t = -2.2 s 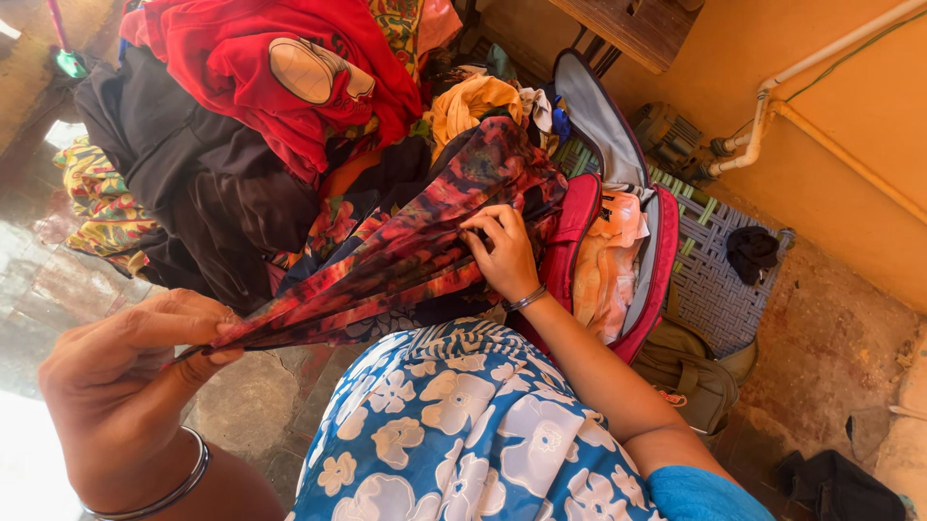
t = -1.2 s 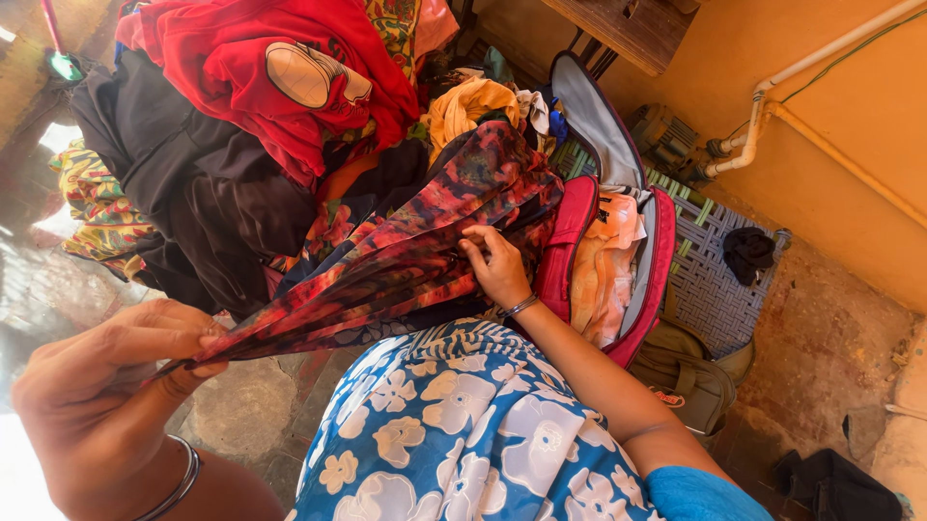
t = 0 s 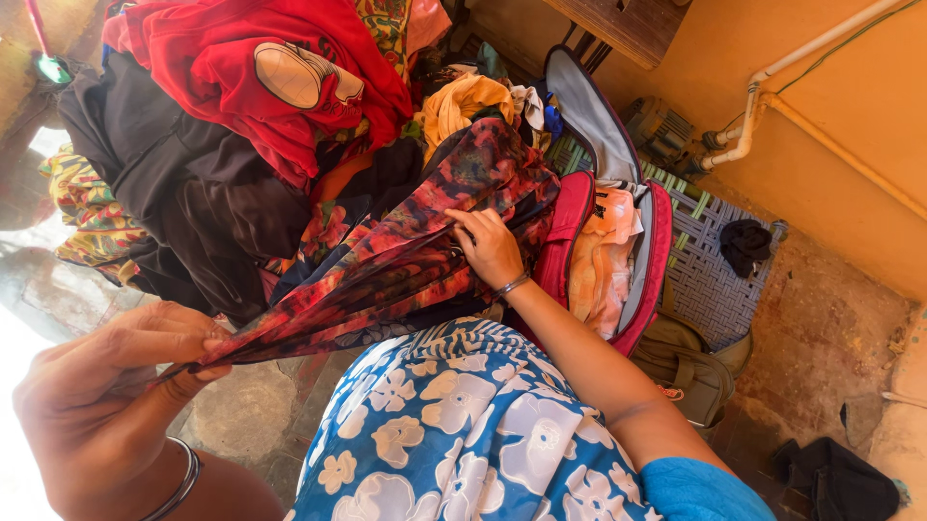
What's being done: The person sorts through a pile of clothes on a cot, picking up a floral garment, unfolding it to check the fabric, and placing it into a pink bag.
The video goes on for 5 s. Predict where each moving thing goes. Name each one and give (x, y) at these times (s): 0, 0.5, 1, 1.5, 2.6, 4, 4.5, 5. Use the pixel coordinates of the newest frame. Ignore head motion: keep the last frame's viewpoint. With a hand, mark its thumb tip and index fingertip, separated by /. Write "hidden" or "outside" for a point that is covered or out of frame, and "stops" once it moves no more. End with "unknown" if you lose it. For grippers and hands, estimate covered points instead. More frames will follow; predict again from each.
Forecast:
navy and red floral garment: (403, 258) (402, 260) (396, 263) (361, 258) (361, 259) (383, 244) (428, 226) (437, 226)
left hand: (217, 370)/(198, 347) (206, 378)/(191, 351) (198, 370)/(175, 349) (58, 268)/(53, 263) (38, 278)/(48, 275) (231, 195)/(236, 188) (457, 246)/(458, 212) (401, 218)/(404, 203)
right hand: (454, 231)/(450, 211) (450, 237)/(443, 208) (470, 204)/(467, 194) (495, 202)/(495, 196) (458, 246)/(463, 238) (497, 199)/(496, 196) (450, 228)/(452, 221) (463, 224)/(465, 218)

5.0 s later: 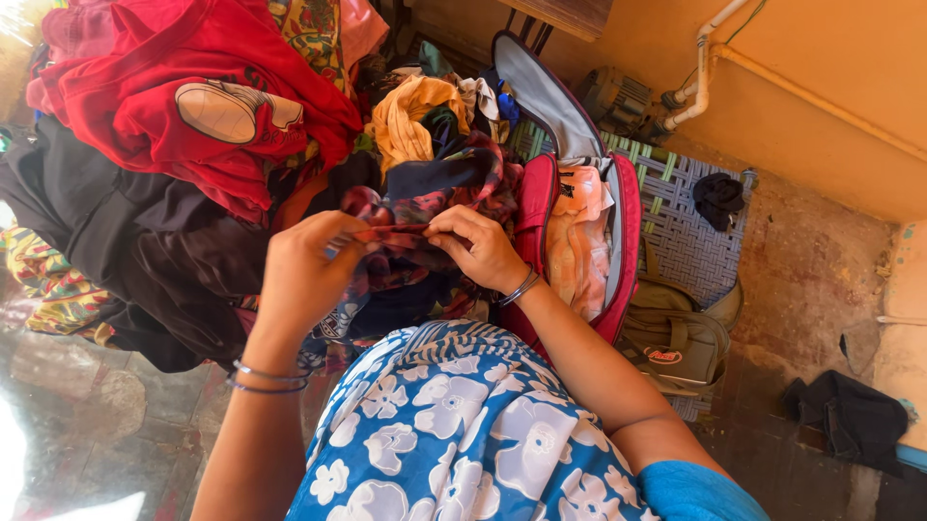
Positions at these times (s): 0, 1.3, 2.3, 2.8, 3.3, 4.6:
navy and red floral garment: (406, 246) (331, 254) (332, 254) (320, 247) (331, 248) (337, 241)
left hand: (365, 246)/(365, 230) (114, 203)/(84, 211) (113, 186)/(82, 196) (105, 184)/(78, 201) (123, 189)/(91, 199) (120, 160)/(96, 171)
right hand: (433, 238)/(434, 232) (511, 203)/(505, 194) (497, 213)/(493, 205) (498, 168)/(506, 155) (448, 239)/(449, 217) (459, 241)/(456, 227)

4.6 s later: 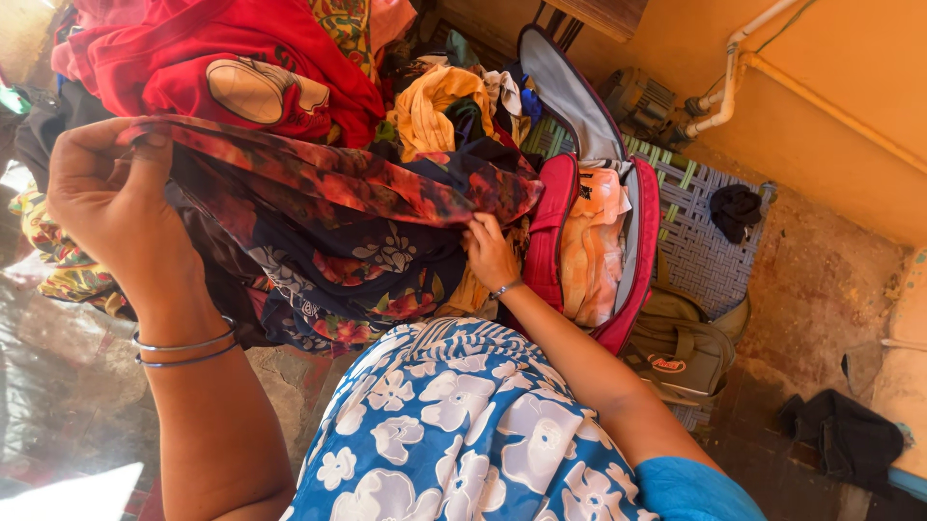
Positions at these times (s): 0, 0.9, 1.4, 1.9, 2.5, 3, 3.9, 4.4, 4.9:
navy and red floral garment: (355, 224) (347, 229) (348, 232) (342, 230) (335, 230) (335, 232) (331, 243) stops
left hand: (156, 126)/(133, 135) (165, 152)/(143, 155) (173, 152)/(153, 159) (155, 138)/(133, 148) (135, 149)/(114, 162) (120, 151)/(102, 161) (124, 186)/(106, 186) (129, 189)/(112, 196) (135, 179)/(116, 187)
right hand: (472, 235)/(470, 220) (440, 237)/(457, 198) (463, 189)/(476, 162) (435, 218)/(455, 178) (468, 199)/(473, 175) (498, 191)/(496, 186) (509, 190)/(509, 181) (500, 225)/(499, 216) (464, 223)/(468, 216)

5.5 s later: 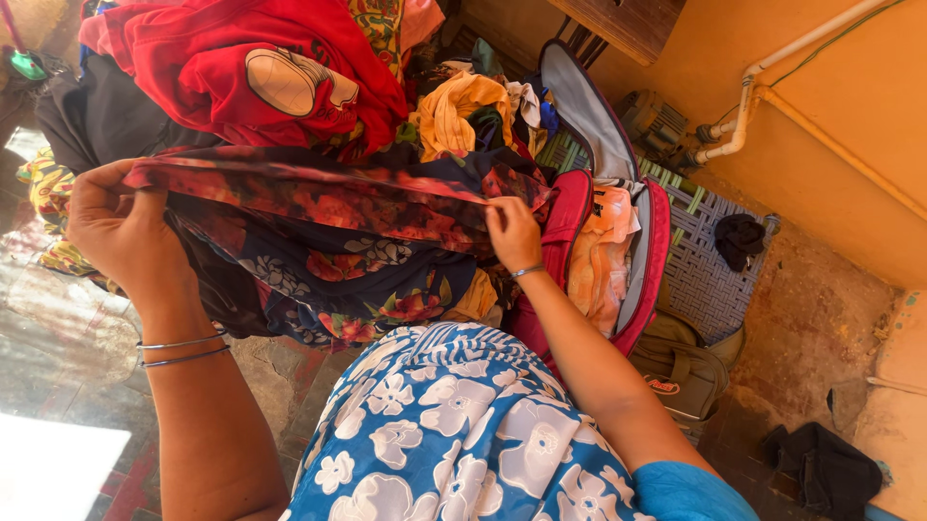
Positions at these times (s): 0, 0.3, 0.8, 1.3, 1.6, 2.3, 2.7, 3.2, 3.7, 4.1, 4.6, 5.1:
navy and red floral garment: (348, 236) (353, 235) (352, 239) (343, 234) (341, 231) (357, 233) (365, 226) (363, 223) (360, 224) (367, 217) (362, 220) (361, 222)
left hand: (156, 155)/(138, 163) (159, 160)/(140, 163) (157, 160)/(140, 163) (152, 143)/(137, 150) (157, 141)/(143, 145) (177, 153)/(162, 156) (185, 157)/(172, 161) (185, 155)/(171, 159) (190, 152)/(176, 156) (194, 146)/(183, 148) (186, 137)/(173, 141) (176, 141)/(163, 145)
right hand: (491, 207)/(493, 203) (489, 225)/(487, 222) (465, 230)/(472, 212) (503, 192)/(504, 186) (513, 197)/(511, 188) (512, 213)/(512, 207) (493, 233)/(497, 227) (456, 215)/(464, 194) (490, 169)/(491, 165) (470, 220)/(470, 207) (481, 209)/(480, 200) (491, 227)/(490, 221)

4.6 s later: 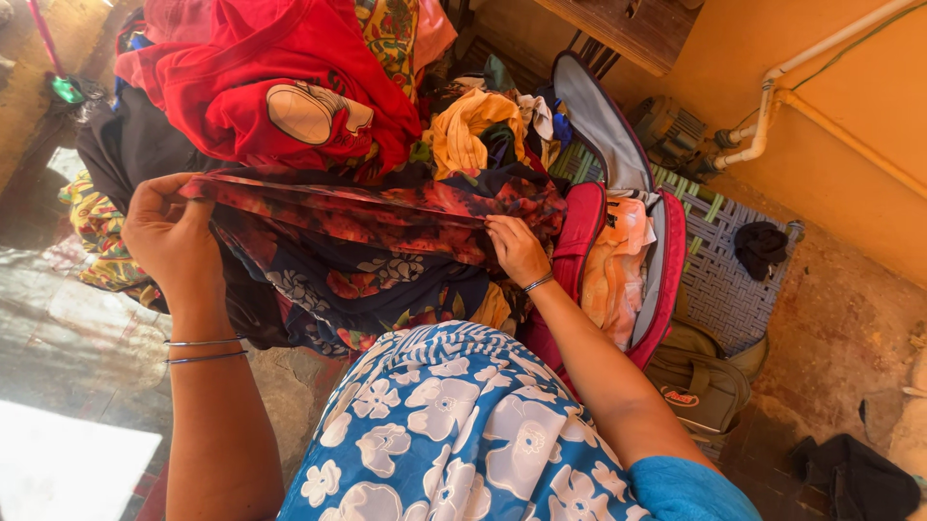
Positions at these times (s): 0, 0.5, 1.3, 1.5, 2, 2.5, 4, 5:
navy and red floral garment: (374, 246) (373, 248) (369, 248) (369, 249) (369, 249) (369, 249) (425, 248) (453, 247)
left hand: (209, 174)/(196, 178) (199, 178)/(187, 182) (192, 181)/(180, 186) (191, 181)/(178, 188) (193, 181)/(179, 185) (187, 181)/(170, 184) (419, 255)/(421, 241) (442, 189)/(455, 169)
right hand: (491, 232)/(490, 223) (501, 249)/(499, 243) (480, 258)/(482, 249) (491, 255)/(489, 248) (491, 269)/(487, 262) (483, 264)/(484, 254) (432, 244)/(431, 236) (497, 258)/(510, 231)

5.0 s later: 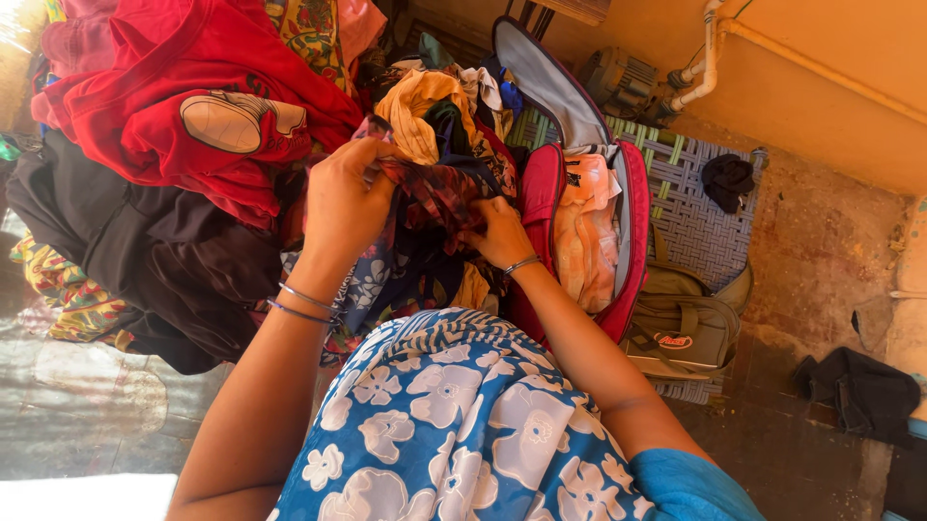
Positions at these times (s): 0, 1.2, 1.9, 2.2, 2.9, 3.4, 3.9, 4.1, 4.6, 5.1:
navy and red floral garment: (413, 232) (413, 221) (414, 216) (415, 216) (413, 219) (409, 219) (406, 221) (404, 218) (410, 209) (418, 204)
left hand: (382, 174)/(390, 150) (383, 128)/(387, 115) (358, 122)/(357, 110) (361, 123)/(361, 112) (354, 129)/(354, 115) (357, 131)/(358, 115) (349, 130)/(349, 114) (354, 129)/(354, 112) (350, 120)/(348, 107) (350, 120)/(348, 106)
right hand: (465, 235)/(474, 206) (462, 221)/(471, 214) (516, 205)/(525, 204) (522, 203)/(528, 205) (533, 203)/(541, 202) (465, 251)/(480, 234) (469, 255)/(482, 235) (457, 266)/(453, 246) (503, 228)/(509, 229) (554, 208)/(572, 203)

